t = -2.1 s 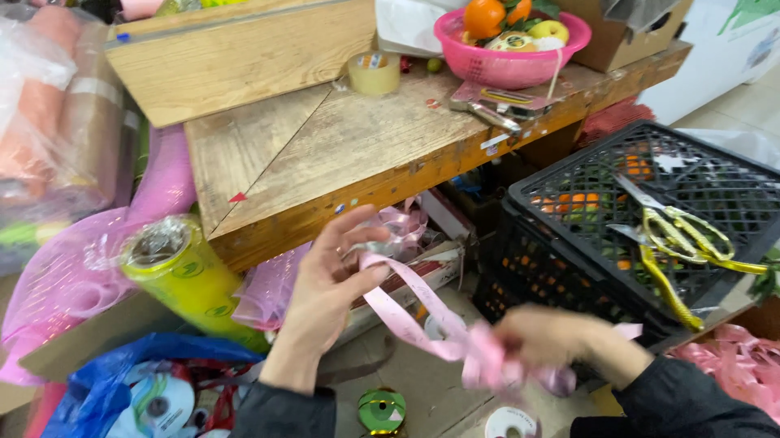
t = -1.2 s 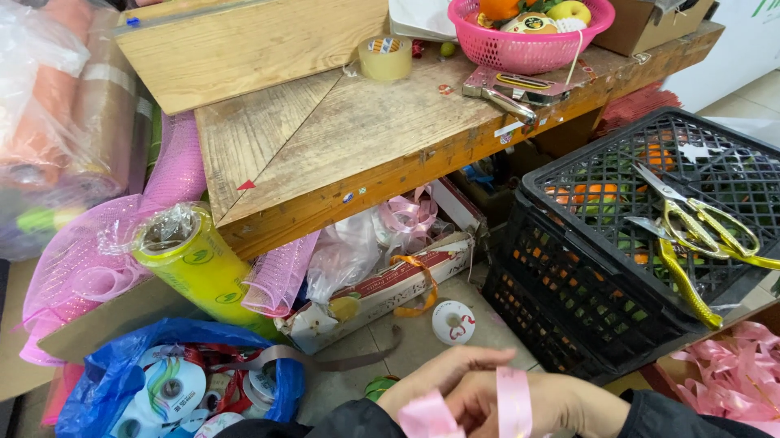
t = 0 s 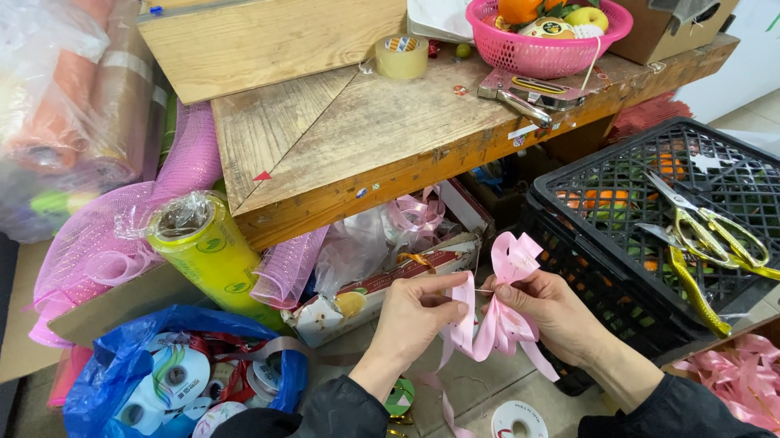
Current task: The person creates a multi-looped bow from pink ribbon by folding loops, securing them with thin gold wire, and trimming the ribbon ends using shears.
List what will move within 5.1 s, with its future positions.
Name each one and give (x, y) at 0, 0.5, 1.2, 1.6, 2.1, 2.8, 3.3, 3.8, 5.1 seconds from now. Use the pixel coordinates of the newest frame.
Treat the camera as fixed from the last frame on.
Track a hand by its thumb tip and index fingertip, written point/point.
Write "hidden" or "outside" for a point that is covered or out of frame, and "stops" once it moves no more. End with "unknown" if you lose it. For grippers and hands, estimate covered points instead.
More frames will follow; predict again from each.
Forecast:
pink ribbon bow: (500, 302) (489, 305) (489, 312) (488, 299) (477, 298) (425, 287) (357, 267) (359, 257) (374, 274)
gold wire tie: hidden hidden hidden hidden hidden hidden outside (404, 431) (406, 332)
left hand: (463, 308)/(471, 277) (468, 314)/(477, 277) (477, 320)/(495, 296) (483, 298)/(475, 302) (474, 295)/(466, 301) (414, 282)/(414, 266) (359, 263)/(351, 252) (351, 263)/(341, 253) (385, 272)/(377, 265)
right hand: (500, 288)/(485, 284) (486, 295)/(477, 291) (475, 307)/(468, 303) (476, 295)/(470, 294) (477, 285)/(472, 291) (436, 273)/(444, 249) outside outside (667, 297)/(751, 252)

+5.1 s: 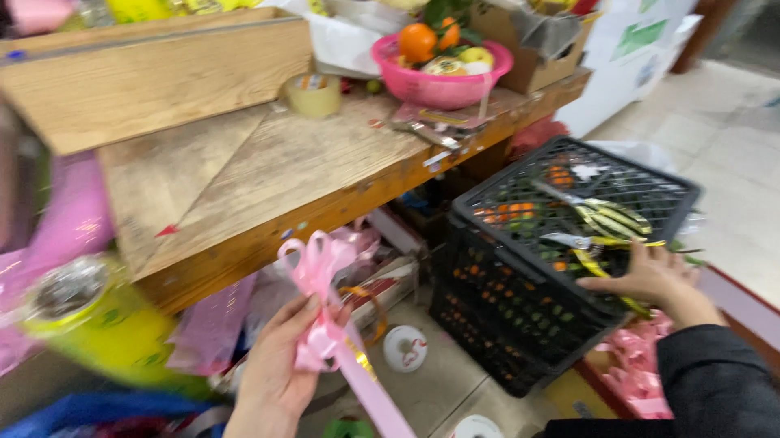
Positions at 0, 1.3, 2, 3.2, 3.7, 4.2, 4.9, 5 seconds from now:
pink ribbon bow: (321, 302) (311, 283) (313, 279) (394, 332) (398, 324) (393, 317) (404, 317) (405, 312)
gold wire tie: (361, 358) (352, 365) (365, 343) (408, 372) (454, 339) (397, 315) (402, 351) (409, 357)
yellow-handled pruning shears: (591, 252) (430, 419) (449, 411) (587, 239) stops
left hand: (332, 298)/(323, 292) (310, 286)/(304, 282) (306, 291)/(297, 285) (400, 336)/(401, 328) (392, 322)/(392, 317) (385, 315)/(379, 307) (388, 324)/(389, 322) (389, 328)/(392, 324)
right hand: (591, 282)/(647, 233) (477, 426)/(437, 387) (500, 424)/(455, 374) (415, 366)/(429, 383) (411, 317)/(409, 321) (413, 316)/(402, 321) (398, 341)/(375, 313) (397, 343)/(382, 342)

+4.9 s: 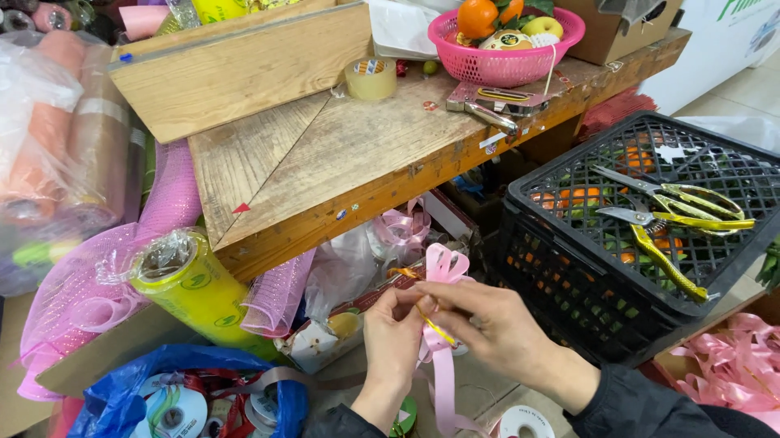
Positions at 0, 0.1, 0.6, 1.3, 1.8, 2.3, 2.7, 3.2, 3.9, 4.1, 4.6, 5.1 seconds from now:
pink ribbon bow: (441, 298) (442, 293) (430, 295) (429, 298) (439, 304) (461, 318) (464, 277) (471, 295) (456, 301) (459, 298) (458, 298) (444, 288)
gold wire tie: (438, 330) (444, 337) (468, 288) (466, 287) (473, 304) (471, 247) (496, 313) (484, 312) (467, 311) (492, 324) (474, 337) (465, 266)
left hand: (426, 305)/(427, 302) (427, 308)/(429, 305) (425, 291)/(427, 280) (423, 287)/(422, 278) (438, 292)/(436, 283) (467, 300)/(463, 289) (457, 309)/(469, 305) (444, 308)/(449, 300) (450, 305)/(451, 301) (452, 304)/(452, 300) (450, 301)/(449, 295) (433, 297)/(433, 289)
right hand: (433, 320)/(411, 291) (432, 321)/(418, 319) (456, 285)/(445, 280) (449, 297)/(441, 285) (457, 307)/(446, 311) (471, 269)/(468, 278) (481, 309)/(492, 296) (489, 282)/(474, 294) (463, 294)/(461, 293) (469, 292)/(464, 298) (472, 299)/(458, 288) (501, 298)/(512, 262)

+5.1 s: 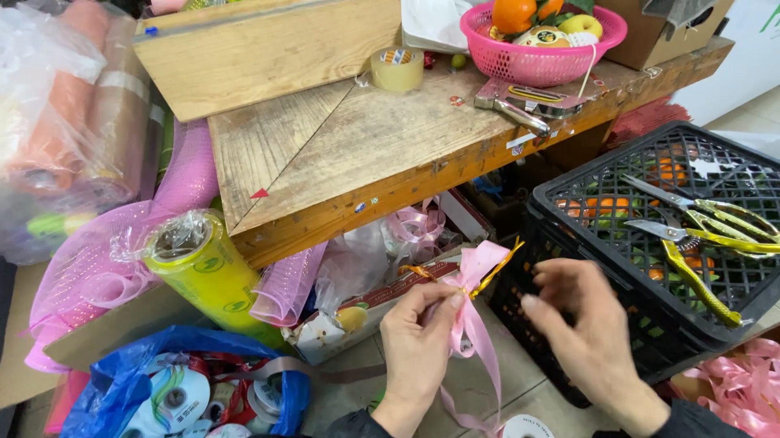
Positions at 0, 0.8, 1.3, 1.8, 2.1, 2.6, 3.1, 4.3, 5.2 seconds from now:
pink ribbon bow: (470, 292) (483, 311) (472, 308) (454, 304) (383, 279) (390, 279) (465, 286) (489, 299) (435, 351)
gold wire tie: (494, 271) (491, 308) (468, 318) (431, 289) (409, 271) (404, 262) hidden (483, 302) (442, 336)
left hand: (458, 301)/(458, 292) (472, 319)/(479, 310) (467, 323)/(473, 314) (444, 319)/(452, 309) (372, 288)/(375, 274) (384, 281)/(375, 268) (470, 305)/(464, 294) (448, 289)/(434, 264) (432, 324)/(435, 306)
right hand: (531, 307)/(544, 271) (507, 303)/(503, 288) (480, 317)/(478, 306) (464, 317)/(470, 311) (458, 163)/(458, 166) (423, 282)/(418, 223) (474, 277)/(485, 286) (515, 287)/(504, 289) (661, 268)/(720, 211)

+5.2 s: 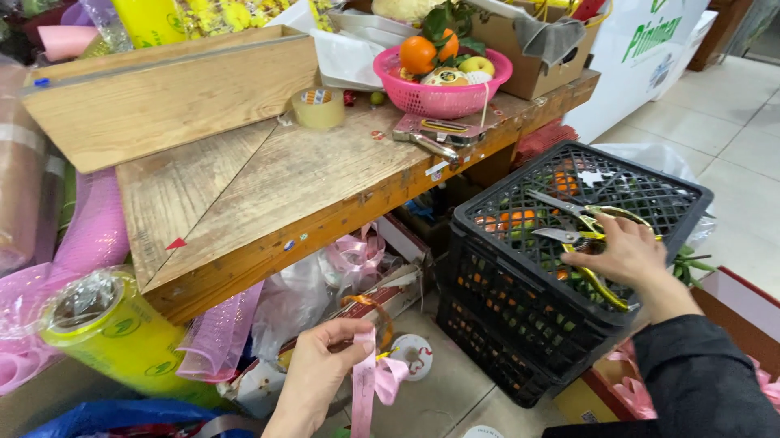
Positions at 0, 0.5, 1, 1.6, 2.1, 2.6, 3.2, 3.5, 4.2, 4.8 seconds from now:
pink ribbon bow: (378, 371) (356, 347) (354, 331) (327, 293) (338, 292) (336, 292) (297, 281) (301, 282) (307, 286) (303, 289)
gold wire tie: (383, 355) (359, 309) hidden hidden hidden hidden hidden hidden hidden hidden
gold-handled scissors: (594, 215) (582, 220) (637, 200) (414, 402) (428, 386) (437, 382) (445, 377) (430, 367) (410, 364) (412, 365)
left hand: (372, 345)/(375, 327) (365, 355)/(359, 309) (352, 357)/(341, 282) (372, 353)/(343, 261) (374, 358)/(352, 262) (374, 355)/(352, 259) (340, 326)/(308, 252) (347, 333)/(311, 253) (355, 330)/(309, 262) (355, 330)/(304, 264)
right hand: (565, 264)/(602, 211) (602, 243)/(621, 229) (619, 253)/(642, 252) (480, 420)/(445, 407) (470, 412)/(439, 384) (465, 396)/(457, 405) (508, 401)/(455, 386) (482, 374)/(432, 383) (435, 378)/(409, 417) (427, 385)/(408, 423)

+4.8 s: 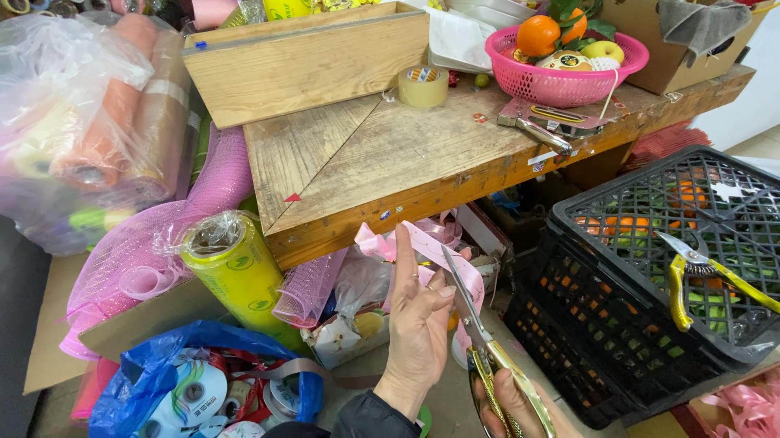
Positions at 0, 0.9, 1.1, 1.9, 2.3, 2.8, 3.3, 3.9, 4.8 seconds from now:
pink ribbon bow: (400, 247) (461, 289) (497, 313) hidden hidden hidden hidden hidden hidden
gold-handled scissors: (485, 343) (667, 233) (697, 239) stops
pink ribbon strand: hidden (464, 403) (464, 403) (464, 403) (464, 403) (436, 372) (467, 385) (569, 331) (565, 319)
left hand: (446, 293)/(402, 225) (394, 248)/(437, 281) (427, 258)/(463, 304) (413, 249)/(445, 262) (404, 264)/(434, 269) (400, 278)/(419, 282) (483, 304)/(492, 300) (517, 350)/(524, 339) (509, 333)/(504, 324)
right hand: (500, 365)/(474, 397) (661, 248)/(703, 253) (527, 331)/(528, 240) outside (489, 412)/(482, 410) (464, 355)/(458, 344) outside (584, 274)/(577, 270) (564, 275)/(554, 272)

